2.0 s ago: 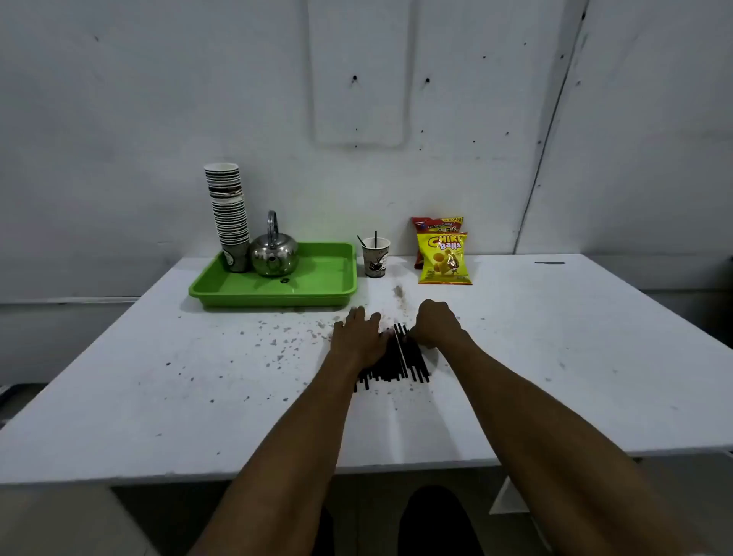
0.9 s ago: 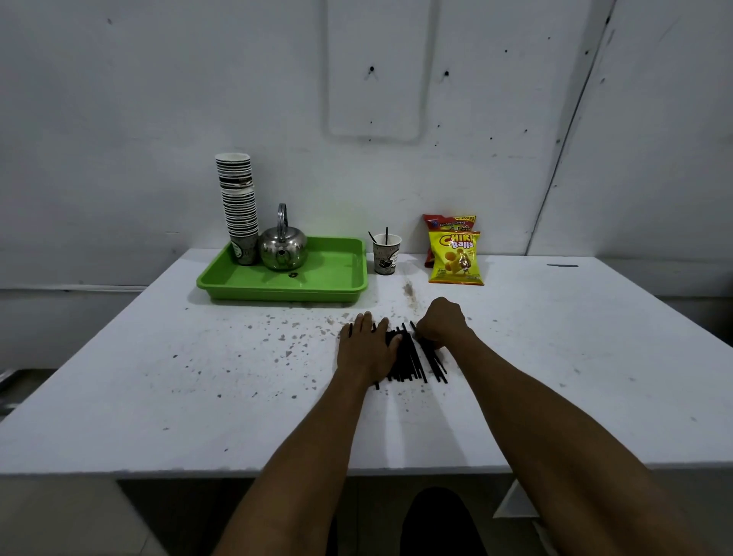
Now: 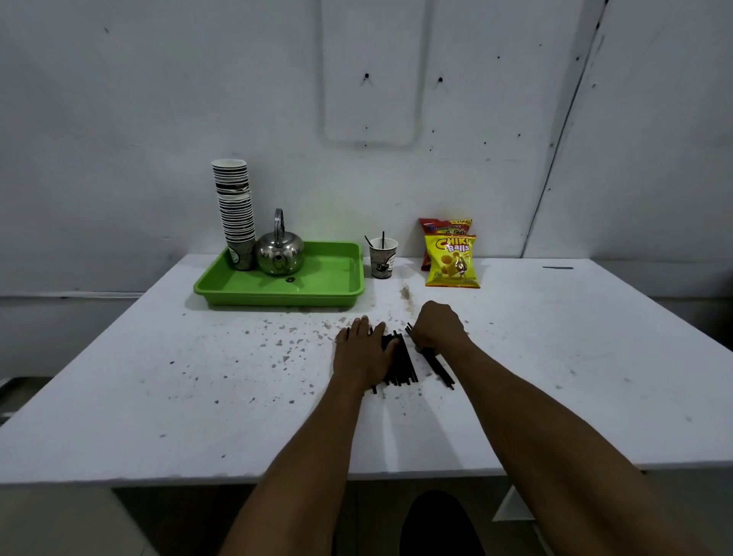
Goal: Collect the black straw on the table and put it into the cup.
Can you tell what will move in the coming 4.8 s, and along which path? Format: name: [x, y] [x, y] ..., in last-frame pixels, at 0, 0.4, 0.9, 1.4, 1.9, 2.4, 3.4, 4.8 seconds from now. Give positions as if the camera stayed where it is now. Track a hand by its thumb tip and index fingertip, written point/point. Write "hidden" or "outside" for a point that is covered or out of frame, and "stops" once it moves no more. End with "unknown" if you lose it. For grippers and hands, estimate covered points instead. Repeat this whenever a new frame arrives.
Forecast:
bunch of black straws: [432, 359] [434, 359] [428, 343] [428, 303] [435, 307] [435, 306] [393, 213] [384, 238]
left hand: [392, 339]/[379, 322] [393, 339]/[379, 322] [393, 338]/[379, 322] [393, 338]/[379, 321] [392, 339]/[379, 322] [396, 323]/[384, 308] [393, 253]/[360, 211] [391, 252]/[360, 214]
right hand: [419, 344]/[424, 333] [421, 333]/[424, 324] [425, 327]/[432, 322] [423, 306]/[424, 298] [431, 310]/[433, 309] [432, 306]/[434, 313] [391, 217]/[393, 219] [390, 228]/[389, 219]

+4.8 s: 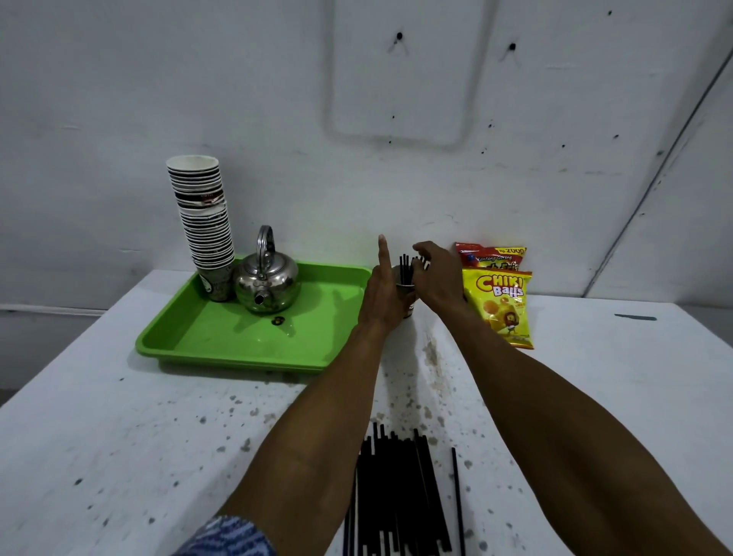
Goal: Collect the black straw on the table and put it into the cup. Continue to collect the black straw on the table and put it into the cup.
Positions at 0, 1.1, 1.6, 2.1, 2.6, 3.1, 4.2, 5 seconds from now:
bunch of black straws: hidden hidden hidden [432, 497] [434, 501] [450, 510] [436, 454] [456, 424]
left hand: [415, 294]/[375, 239] [420, 341]/[410, 292] [413, 391]/[404, 352] [390, 435]/[382, 413] [392, 452]/[383, 418] [392, 453]/[383, 417] [393, 449]/[385, 419] [404, 436]/[400, 407]
right hand: [416, 260]/[415, 246] [437, 340]/[440, 331] [438, 393]/[448, 389] [421, 461]/[463, 464] [423, 484]/[446, 453] [439, 479]/[446, 469] [432, 442]/[444, 427] [454, 419]/[445, 414]

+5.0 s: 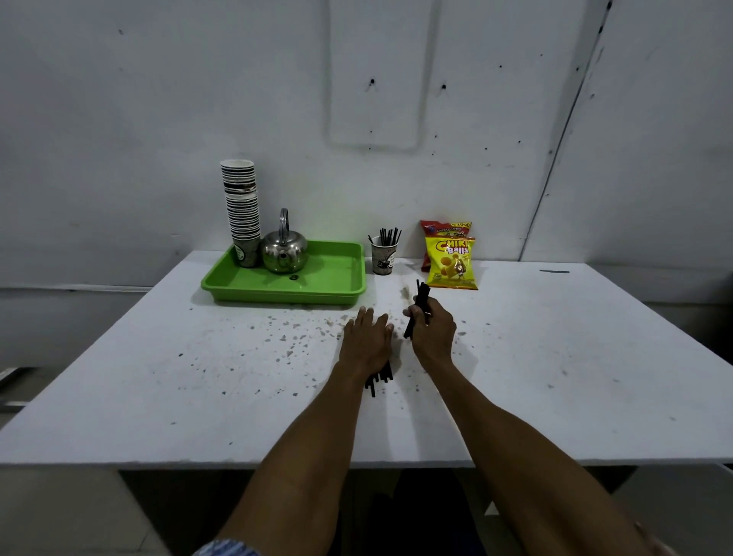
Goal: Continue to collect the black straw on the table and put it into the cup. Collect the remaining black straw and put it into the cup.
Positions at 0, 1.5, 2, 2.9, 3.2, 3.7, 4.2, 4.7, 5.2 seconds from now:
bunch of black straws: [417, 310] [426, 316] [412, 226] [383, 235] [385, 237] [385, 237] [385, 237] hidden hidden
bunch of black straws: hidden hidden [380, 362] [380, 362] [380, 362] [380, 362] [380, 362] [385, 359] [402, 359]
left hand: [386, 326]/[383, 315] [388, 318]/[382, 302] [391, 258]/[379, 218] [398, 247]/[373, 213] [387, 254]/[357, 218] [380, 286]/[371, 248] [367, 332]/[367, 310] [362, 344]/[361, 341] [359, 344]/[361, 340]
right hand: [416, 308]/[411, 307] [425, 294]/[429, 310] [406, 212]/[406, 231] [381, 215]/[389, 221] [397, 210]/[401, 213] [400, 266]/[404, 269] [375, 323]/[393, 323] [371, 339]/[393, 339] [392, 346]/[397, 328]

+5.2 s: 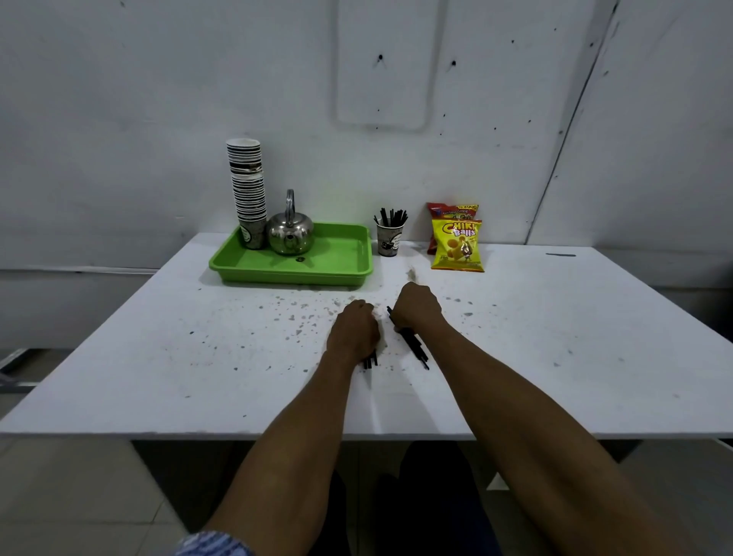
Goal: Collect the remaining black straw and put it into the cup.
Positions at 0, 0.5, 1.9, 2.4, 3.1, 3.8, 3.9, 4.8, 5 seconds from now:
bunch of black straws: [409, 338] [408, 325] [412, 322] [416, 302] [422, 289] [413, 210] [409, 201] [392, 213] [388, 216]
left hand: [367, 323]/[368, 320] [366, 325]/[368, 321] [371, 315]/[369, 320] [373, 310]/[369, 317] [389, 309]/[385, 295] [393, 251]/[393, 228] [393, 243]/[383, 215] [396, 234]/[372, 198] [394, 234]/[376, 200]
right hand: [399, 325]/[404, 308] [401, 312]/[402, 303] [406, 319]/[404, 309] [411, 291]/[416, 284] [422, 288]/[424, 287] [411, 210]/[412, 208] [406, 200]/[407, 200] [392, 202]/[395, 183] [388, 203]/[390, 197]

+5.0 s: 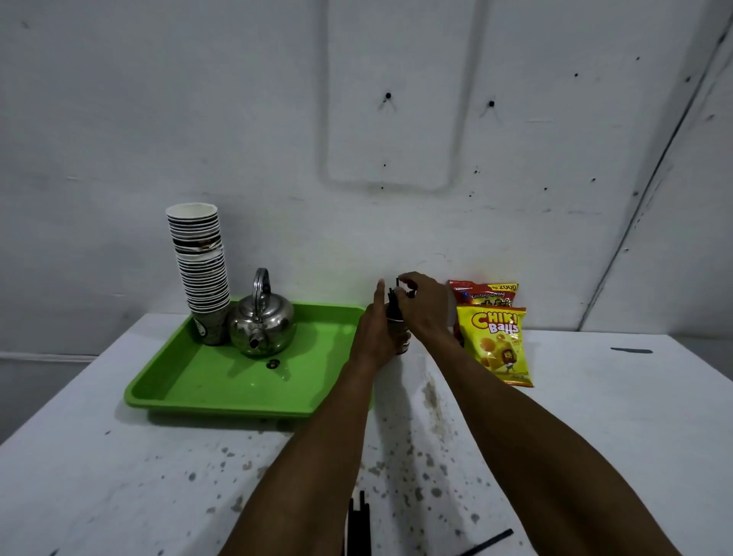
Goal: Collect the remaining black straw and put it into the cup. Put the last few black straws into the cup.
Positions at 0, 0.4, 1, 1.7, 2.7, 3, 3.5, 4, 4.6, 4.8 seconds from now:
bunch of black straws: [359, 528] [359, 528] [359, 528] [359, 528] [397, 503] [408, 494] [422, 473] [438, 436] [437, 428] [439, 398]
single black straw: [483, 546] [483, 546] [483, 546] [440, 544] hidden hidden hidden hidden hidden hidden
left hand: [405, 330]/[381, 282] [407, 349]/[375, 296] [415, 437]/[389, 376] [331, 528]/[333, 470] [319, 531]/[309, 483] [335, 532]/[317, 478] [361, 526]/[347, 479] [378, 505]/[367, 464] [390, 496]/[383, 453] [405, 470]/[406, 421]
right hand: [398, 288]/[400, 278] [414, 299]/[410, 300] [424, 424]/[415, 425] [438, 555]/[445, 540] [393, 532]/[399, 498] [403, 527]/[408, 493] [420, 506]/[425, 485] [442, 464]/[444, 446] [444, 452]/[442, 435] [445, 413]/[444, 401]

